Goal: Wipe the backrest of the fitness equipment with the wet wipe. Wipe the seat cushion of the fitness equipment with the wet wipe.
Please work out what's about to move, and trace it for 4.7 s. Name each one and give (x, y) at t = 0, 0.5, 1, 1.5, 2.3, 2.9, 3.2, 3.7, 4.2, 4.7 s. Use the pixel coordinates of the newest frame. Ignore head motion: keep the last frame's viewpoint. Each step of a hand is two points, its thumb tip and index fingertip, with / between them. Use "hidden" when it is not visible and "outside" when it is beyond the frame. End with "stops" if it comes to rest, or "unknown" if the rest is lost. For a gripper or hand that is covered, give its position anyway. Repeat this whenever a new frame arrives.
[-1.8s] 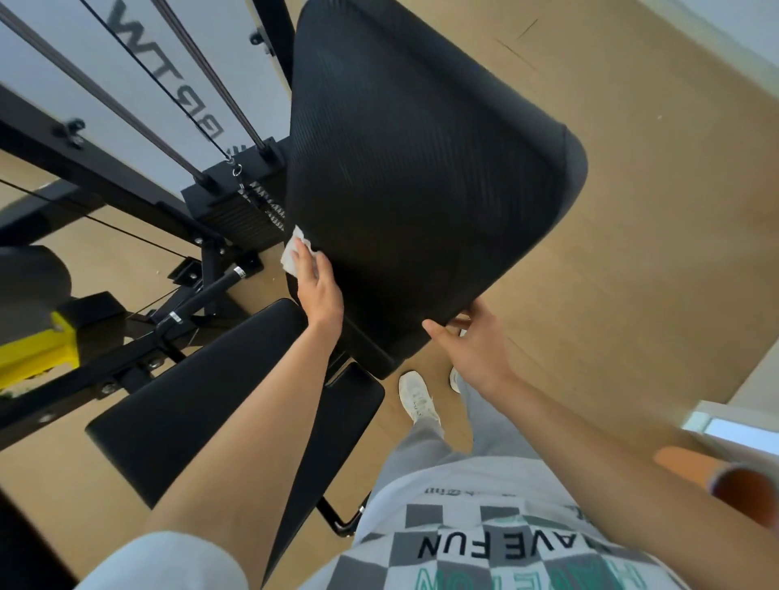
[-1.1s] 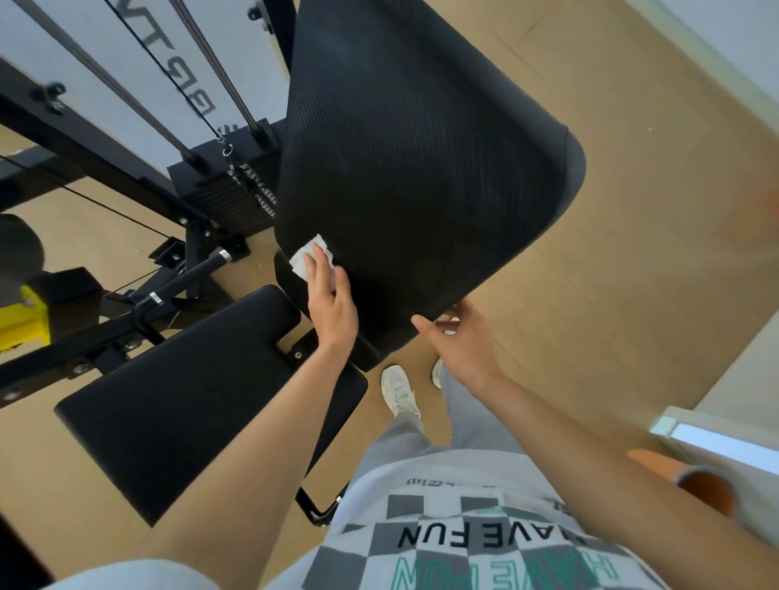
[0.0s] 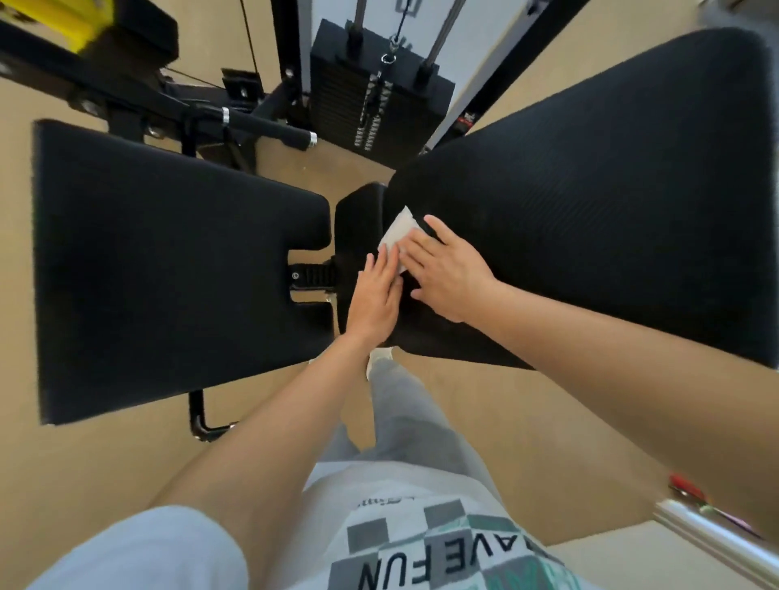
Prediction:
white wet wipe: (400, 236) (363, 218) (356, 226) (362, 298) (333, 220) (353, 288) (333, 270) (343, 313) (340, 277) (349, 314)
left hand: (399, 277)/(394, 243) (364, 255)/(360, 235) (367, 271)/(361, 239) (382, 342)/(372, 312) (346, 251)/(337, 229) (375, 336)/(366, 302) (350, 309)/(343, 285) (372, 347)/(356, 325) (362, 310)/(347, 289) (371, 343)/(355, 325)
right hand: (411, 290)/(402, 244) (376, 250)/(363, 220) (374, 242)/(358, 230) (384, 312)/(364, 299) (344, 225)/(336, 214) (377, 289)/(358, 284) (347, 277)/(339, 268) (370, 324)/(352, 315) (364, 291)/(347, 276) (367, 325)/(357, 315)

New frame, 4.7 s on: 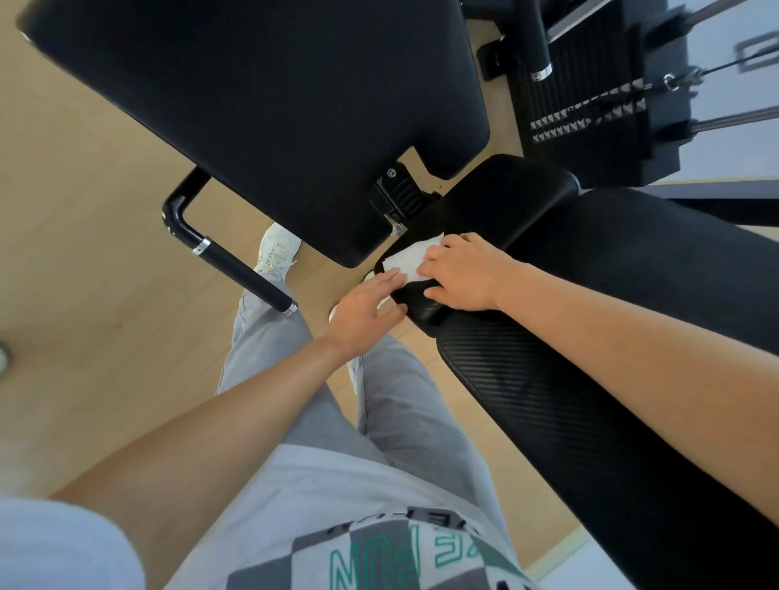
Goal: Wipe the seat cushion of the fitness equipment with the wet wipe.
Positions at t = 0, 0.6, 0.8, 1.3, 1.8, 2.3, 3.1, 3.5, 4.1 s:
white wet wipe: (413, 259) (359, 283) (302, 272) (214, 263) (216, 255) (268, 296) (252, 283) (280, 312) (330, 150)
left hand: (402, 304)/(403, 274) (327, 264)/(336, 273) (272, 263)/(278, 270) (199, 271)/(191, 272) (208, 258)/(207, 247) (262, 293)/(267, 286) (246, 280)/(249, 275) (272, 308)/(275, 320) (314, 132)/(301, 131)
right hand: (423, 289)/(418, 269) (361, 300)/(375, 288) (320, 266)/(330, 266) (237, 251)/(238, 212) (221, 251)/(214, 234) (274, 297)/(265, 287) (250, 284)/(246, 273) (280, 307)/(281, 303) (347, 148)/(345, 147)

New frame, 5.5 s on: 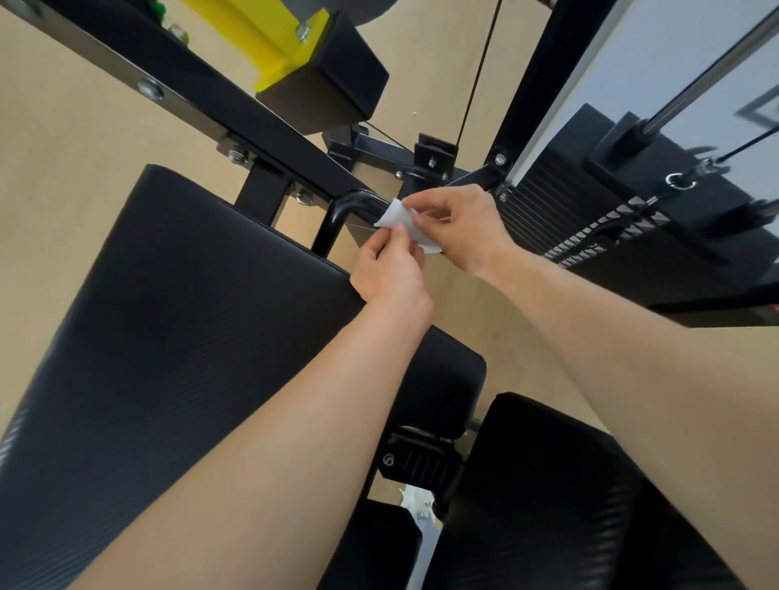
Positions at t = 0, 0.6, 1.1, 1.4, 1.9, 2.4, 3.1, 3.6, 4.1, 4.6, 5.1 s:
white wet wipe: (408, 225) (484, 263) (415, 225) (461, 253) (446, 317) (388, 367) (386, 351) (428, 396) (454, 359) (373, 415) (378, 357)
left hand: (401, 231)/(396, 228) (487, 272)/(492, 266) (404, 222)/(407, 214) (456, 247)/(459, 246) (435, 298)/(428, 313) (364, 355)/(388, 327) (349, 374)/(369, 341) (391, 416)/(421, 381) (431, 378)/(457, 343) (333, 442)/(352, 402) (370, 405)/(379, 355)
right hand: (419, 217)/(407, 196) (500, 265)/(486, 255) (415, 215)/(398, 200) (462, 245)/(455, 235) (469, 311)/(476, 309) (403, 378)/(414, 338) (371, 394)/(388, 348) (396, 429)/(437, 392) (441, 380)/(472, 353) (355, 463)/(384, 414) (390, 409)/(415, 364)

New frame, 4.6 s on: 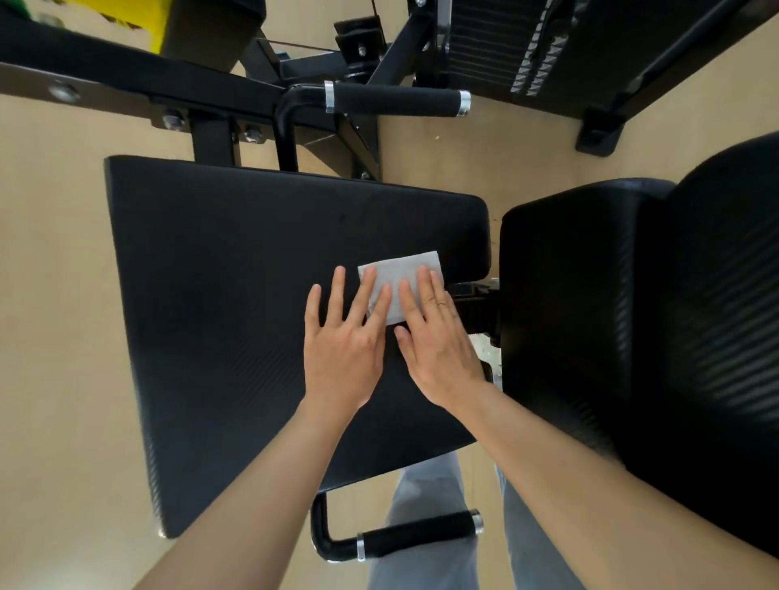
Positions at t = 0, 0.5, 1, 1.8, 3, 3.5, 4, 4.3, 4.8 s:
white wet wipe: (400, 285) (382, 234) (310, 213) (340, 246) (190, 197) (194, 233) (217, 198) (321, 189) (412, 238)
left hand: (378, 319)/(378, 282) (393, 276)/(382, 232) (347, 235)/(339, 205) (330, 271)/(329, 234) (195, 227)/(164, 193) (207, 267)/(173, 238) (224, 227)/(196, 191) (326, 210)/(316, 168) (403, 273)/(405, 227)
right hand: (404, 327)/(410, 280) (412, 273)/(417, 227) (394, 274)/(427, 214) (356, 283)/(350, 238) (224, 236)/(193, 185) (240, 275)/(205, 228) (258, 244)/(236, 190) (348, 234)/(351, 180) (416, 284)/(429, 239)

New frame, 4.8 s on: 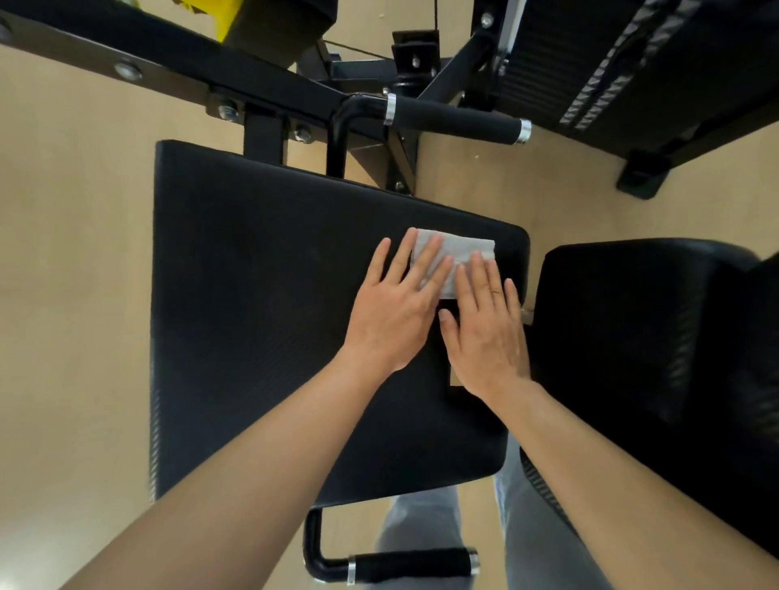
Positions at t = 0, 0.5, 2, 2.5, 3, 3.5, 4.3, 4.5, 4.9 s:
white wet wipe: (450, 262) (378, 323) (405, 306) (411, 392) (336, 324) (342, 405) (306, 388) (305, 401) (211, 326)
left hand: (436, 296)/(446, 250) (368, 357)/(361, 316) (387, 326)/(396, 316) (395, 429)/(403, 398) (342, 376)/(329, 332) (339, 463)/(330, 417) (313, 452)/(295, 403) (313, 456)/(295, 406) (227, 373)/(197, 325)
right hand: (448, 309)/(467, 265) (404, 369)/(395, 326) (429, 332)/(425, 303) (436, 426)/(430, 387) (369, 358)/(357, 316) (379, 449)/(361, 404) (349, 433)/(331, 384) (338, 436)/(314, 390) (248, 361)/(221, 314)

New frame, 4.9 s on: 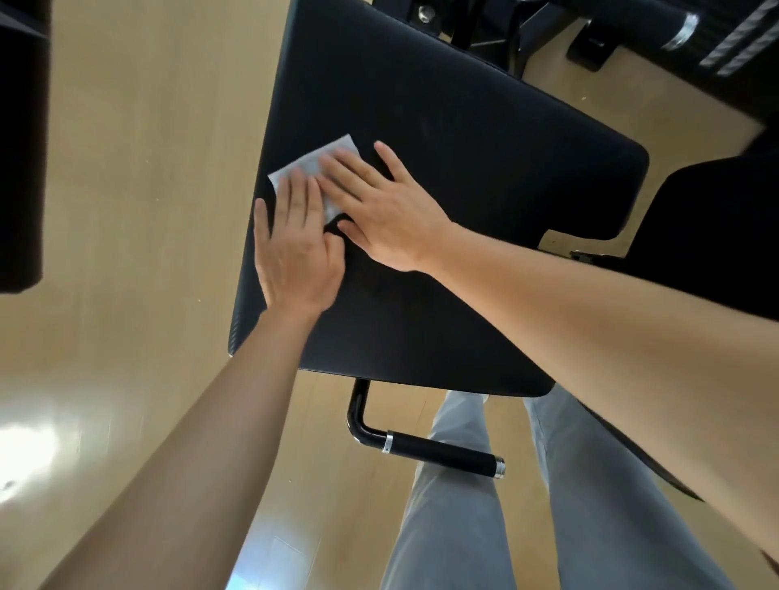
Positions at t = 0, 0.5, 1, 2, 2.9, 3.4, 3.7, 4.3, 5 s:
white wet wipe: (315, 179) (341, 284) (380, 253) (502, 330) (446, 364) (411, 333) (392, 369) (336, 300) (276, 254)
left hand: (319, 229)/(301, 177) (344, 340)/(329, 288) (380, 296)/(368, 249) (490, 368)/(495, 323) (420, 406)/(434, 363) (382, 375)/(395, 328) (361, 411)/(371, 367) (327, 352)/(329, 298) (273, 303)/(267, 246)
right hand: (343, 219)/(325, 170) (364, 327)/(351, 278) (388, 301)/(395, 251) (486, 369)/(512, 334) (436, 400)/(450, 360) (409, 373)/(421, 332) (396, 412)/(406, 373) (343, 345)/(353, 297) (291, 297)/(291, 251)

